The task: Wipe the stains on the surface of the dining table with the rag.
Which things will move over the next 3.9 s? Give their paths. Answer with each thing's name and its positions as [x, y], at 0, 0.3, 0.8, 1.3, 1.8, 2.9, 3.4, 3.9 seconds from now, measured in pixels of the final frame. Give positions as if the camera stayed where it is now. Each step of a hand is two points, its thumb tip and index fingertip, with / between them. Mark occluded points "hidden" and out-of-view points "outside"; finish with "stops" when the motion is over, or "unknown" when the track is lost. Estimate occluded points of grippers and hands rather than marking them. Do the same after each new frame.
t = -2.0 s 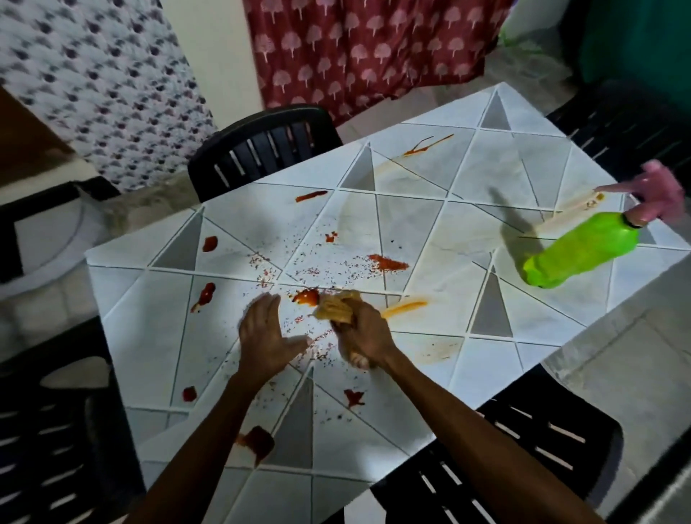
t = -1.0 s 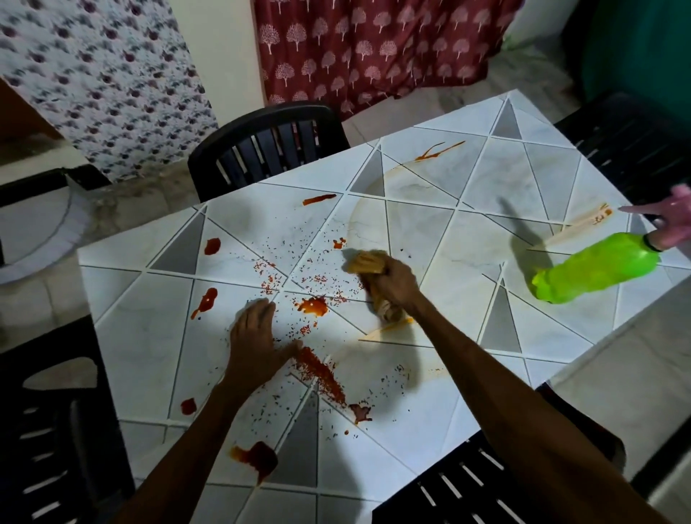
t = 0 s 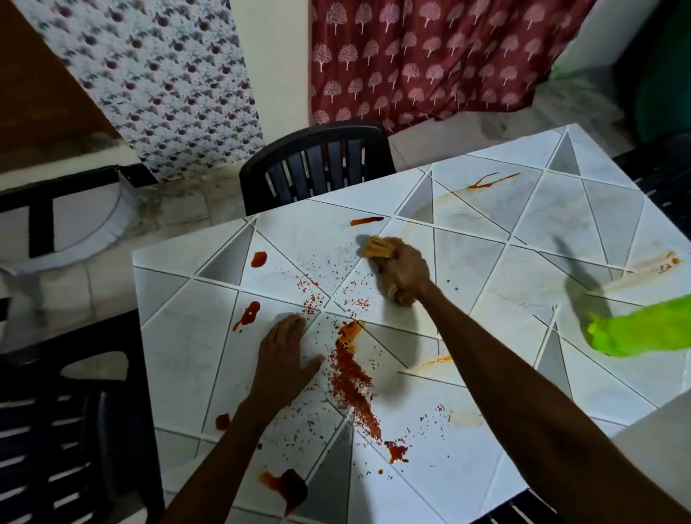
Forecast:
orange-yellow rag: [384, 263] [331, 329] [375, 230] [307, 279] [331, 297] [279, 334] [241, 401] [275, 435]
left hand: [324, 355]/[300, 320] [308, 347]/[289, 322] [301, 338]/[284, 311] [291, 334]/[281, 315] [276, 343]/[271, 327] [217, 396]/[200, 373] [195, 417]/[181, 393] [229, 493]/[185, 457]
right hand: [376, 257]/[378, 247] [337, 338]/[324, 320] [373, 225]/[366, 218] [319, 283]/[305, 274] [340, 288]/[326, 274] [285, 328]/[271, 313] [256, 402]/[237, 384] [291, 440]/[277, 412]

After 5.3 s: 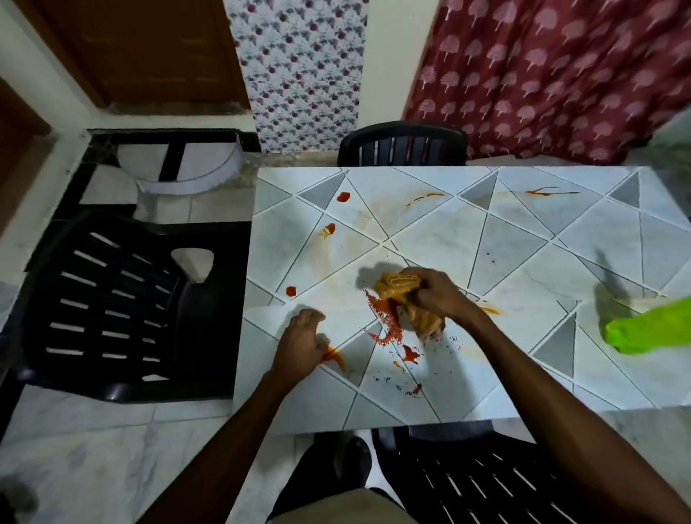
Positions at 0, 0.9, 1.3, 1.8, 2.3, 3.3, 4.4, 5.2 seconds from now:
orange-yellow rag: [408, 298] [371, 336] [394, 301] [352, 250] [366, 259] [294, 309] [288, 337] [397, 319]
left hand: [323, 338]/[320, 321] [329, 316]/[333, 299] [321, 311]/[324, 303] [319, 315]/[321, 301] [318, 315]/[320, 299] [259, 353]/[265, 336] [257, 377]/[254, 353] [321, 385]/[294, 347]
right hand: [417, 301]/[399, 284] [379, 358]/[365, 333] [402, 301]/[389, 283] [349, 256]/[352, 250] [367, 250]/[362, 244] [300, 313]/[290, 298] [297, 344]/[285, 331] [404, 316]/[391, 303]

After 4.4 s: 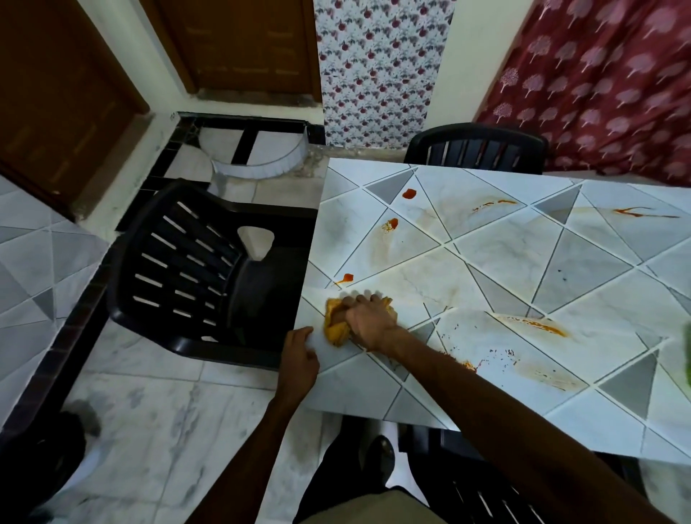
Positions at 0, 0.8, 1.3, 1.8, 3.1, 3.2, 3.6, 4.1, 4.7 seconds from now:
orange-yellow rag: [341, 321] [455, 321] [489, 312] [422, 349] [447, 353] [447, 353] [436, 355] [406, 363] [364, 362]
left hand: [309, 353]/[309, 330] [368, 371]/[346, 331] [375, 400]/[347, 332] [379, 404]/[347, 334] [378, 404]/[345, 334] [378, 404]/[345, 334] [379, 402]/[346, 335] [346, 393]/[341, 341] [328, 391]/[325, 347]
right hand: [349, 329]/[339, 314] [464, 318]/[450, 304] [483, 326]/[487, 307] [423, 369]/[419, 340] [437, 357]/[445, 341] [438, 361]/[445, 344] [432, 360]/[433, 346] [395, 380]/[406, 350] [355, 370]/[362, 350]

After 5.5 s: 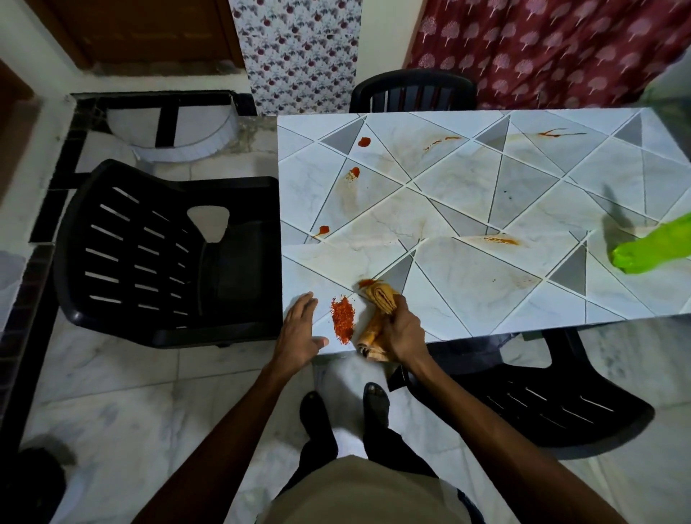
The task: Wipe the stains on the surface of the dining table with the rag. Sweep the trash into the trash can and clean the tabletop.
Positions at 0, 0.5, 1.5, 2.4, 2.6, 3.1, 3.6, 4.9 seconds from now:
orange-yellow rag: [377, 313] [367, 317] [525, 262] [371, 271] [393, 259] [342, 291] [363, 273] outside
left hand: [327, 340]/[314, 299] [326, 340]/[313, 297] [346, 299]/[332, 287] [321, 315]/[305, 310] [321, 316]/[304, 306] [314, 336]/[301, 318] [297, 345]/[293, 328] outside
right hand: [384, 316]/[388, 301] [381, 307]/[362, 317] [535, 267]/[537, 260] [375, 278]/[363, 263] [398, 257]/[391, 245] [342, 296]/[339, 289] [374, 275]/[360, 264] outside

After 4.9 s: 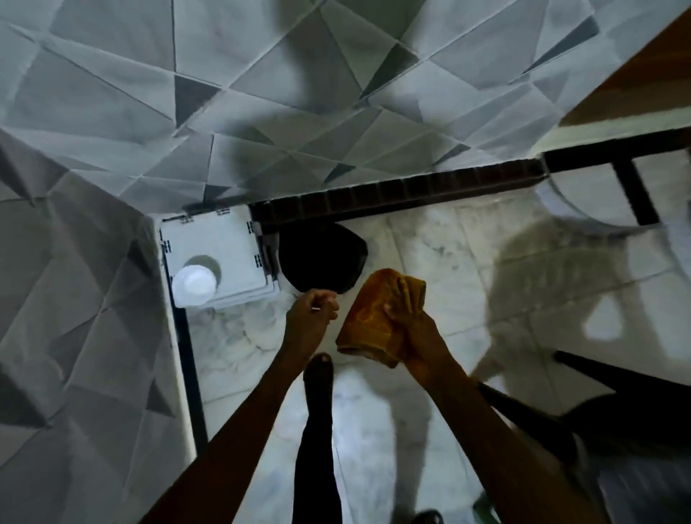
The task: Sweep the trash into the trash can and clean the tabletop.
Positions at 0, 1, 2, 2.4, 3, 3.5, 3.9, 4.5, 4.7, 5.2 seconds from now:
orange-yellow rag: [378, 316] [341, 286] outside outside outside outside outside outside outside outside
trash can with black liner: [322, 257] [325, 260] outside outside outside outside outside outside outside outside
left hand: [330, 303]/[335, 300] [300, 273]/[293, 270] outside outside outside outside outside outside outside outside
right hand: [383, 312]/[382, 301] [342, 278]/[345, 278] outside outside outside outside outside outside outside outside

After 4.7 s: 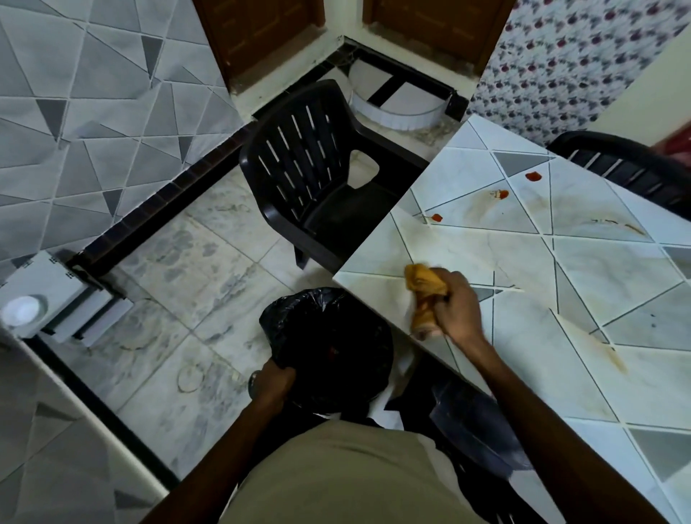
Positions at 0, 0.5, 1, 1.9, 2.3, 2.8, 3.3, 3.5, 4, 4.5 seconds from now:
orange-yellow rag: [425, 294] [361, 307] [447, 323] [308, 339] [219, 298] [120, 232] [74, 183] [96, 197] [142, 239] [137, 238]
trash can with black liner: [328, 350] [328, 352] [330, 349] [278, 352] [184, 321] [77, 259] [50, 208] [71, 216] [111, 244] [117, 248]
left hand: [293, 369]/[287, 365] [293, 375]/[288, 366] [291, 375]/[290, 364] [255, 367]/[252, 367] [154, 345]/[159, 340] [58, 282]/[61, 283] [38, 234]/[41, 239] [65, 240]/[65, 241] [110, 268]/[107, 265] [114, 265]/[112, 276]
right hand: [436, 297]/[428, 273] [367, 318]/[360, 288] [458, 336]/[456, 311] [310, 327]/[304, 313] [218, 288]/[215, 277] [104, 213]/[125, 222] [63, 164]/[80, 177] [88, 182]/[100, 192] [139, 227]/[146, 235] [136, 226]/[137, 235]

